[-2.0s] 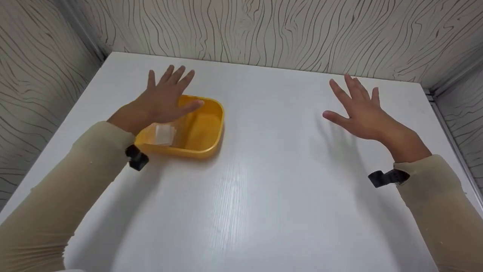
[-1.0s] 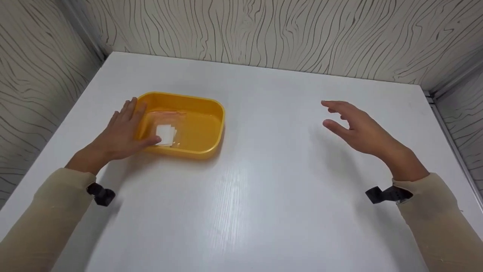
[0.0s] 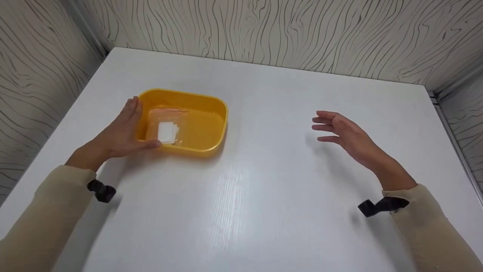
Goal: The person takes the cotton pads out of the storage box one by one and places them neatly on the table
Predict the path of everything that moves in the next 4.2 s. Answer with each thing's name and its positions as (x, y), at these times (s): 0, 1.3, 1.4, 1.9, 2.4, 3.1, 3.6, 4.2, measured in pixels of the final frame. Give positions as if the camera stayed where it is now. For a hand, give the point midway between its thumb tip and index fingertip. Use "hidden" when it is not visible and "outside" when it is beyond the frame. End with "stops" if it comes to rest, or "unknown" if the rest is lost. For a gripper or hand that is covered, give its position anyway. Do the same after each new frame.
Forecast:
yellow plastic storage box: (183, 123) (198, 139) hidden hidden hidden (199, 139) stops
left hand: (156, 128) (171, 144) unknown
right hand: (330, 124) (307, 105) (302, 104) (257, 109) (235, 112) (216, 104) (204, 106) (197, 112)

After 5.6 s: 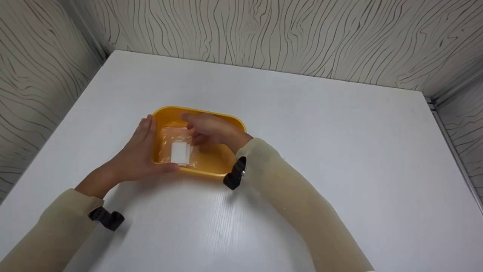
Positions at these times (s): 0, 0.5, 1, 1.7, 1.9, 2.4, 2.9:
right hand: (191, 131) (186, 130) (178, 141) (182, 145) (183, 144) (186, 139) (187, 138)

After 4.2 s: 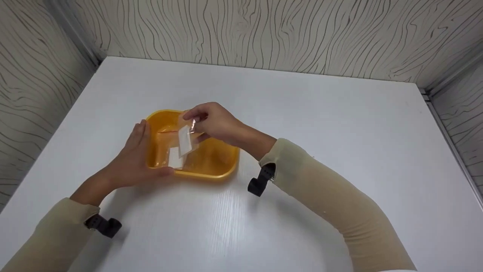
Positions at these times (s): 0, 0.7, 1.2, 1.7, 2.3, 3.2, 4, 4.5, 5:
cotton pad in clear zip bag: (187, 137) (203, 129) (218, 130) (233, 131) (256, 131) (275, 136) (292, 140) (304, 143) (317, 146)
right hand: (195, 132) (212, 126) (227, 127) (243, 127) (266, 128) (286, 133) (302, 137) (314, 141) (327, 142)

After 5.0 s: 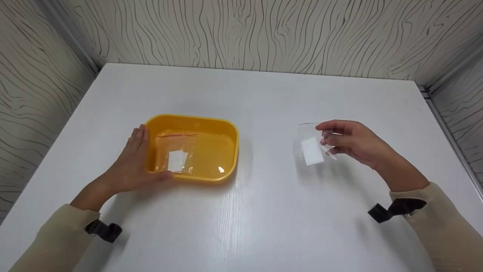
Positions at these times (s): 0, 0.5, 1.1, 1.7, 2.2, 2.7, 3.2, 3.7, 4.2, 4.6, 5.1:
cotton pad in clear zip bag: (315, 146) (325, 148) (338, 150) (349, 148) (352, 146) (355, 142) (364, 140) (375, 144) (384, 151) (389, 155) (389, 158)
right hand: (325, 142) (336, 145) (351, 147) (361, 144) (370, 141) (375, 141) (384, 139) (396, 142) (403, 148) (407, 153) (404, 159)

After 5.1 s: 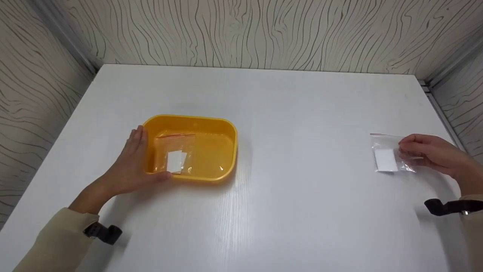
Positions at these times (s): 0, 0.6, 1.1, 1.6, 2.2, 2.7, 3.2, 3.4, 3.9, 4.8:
right hand: (405, 155) (401, 156) (401, 160) (401, 161) (402, 161) (401, 159) (405, 154) (407, 153) (411, 150) (407, 144)

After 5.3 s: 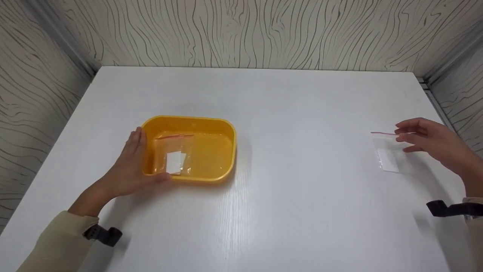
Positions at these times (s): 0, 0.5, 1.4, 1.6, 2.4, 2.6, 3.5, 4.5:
right hand: (402, 140) (399, 139) (390, 138) (390, 137) (384, 132) (381, 131) (363, 126) (347, 126)

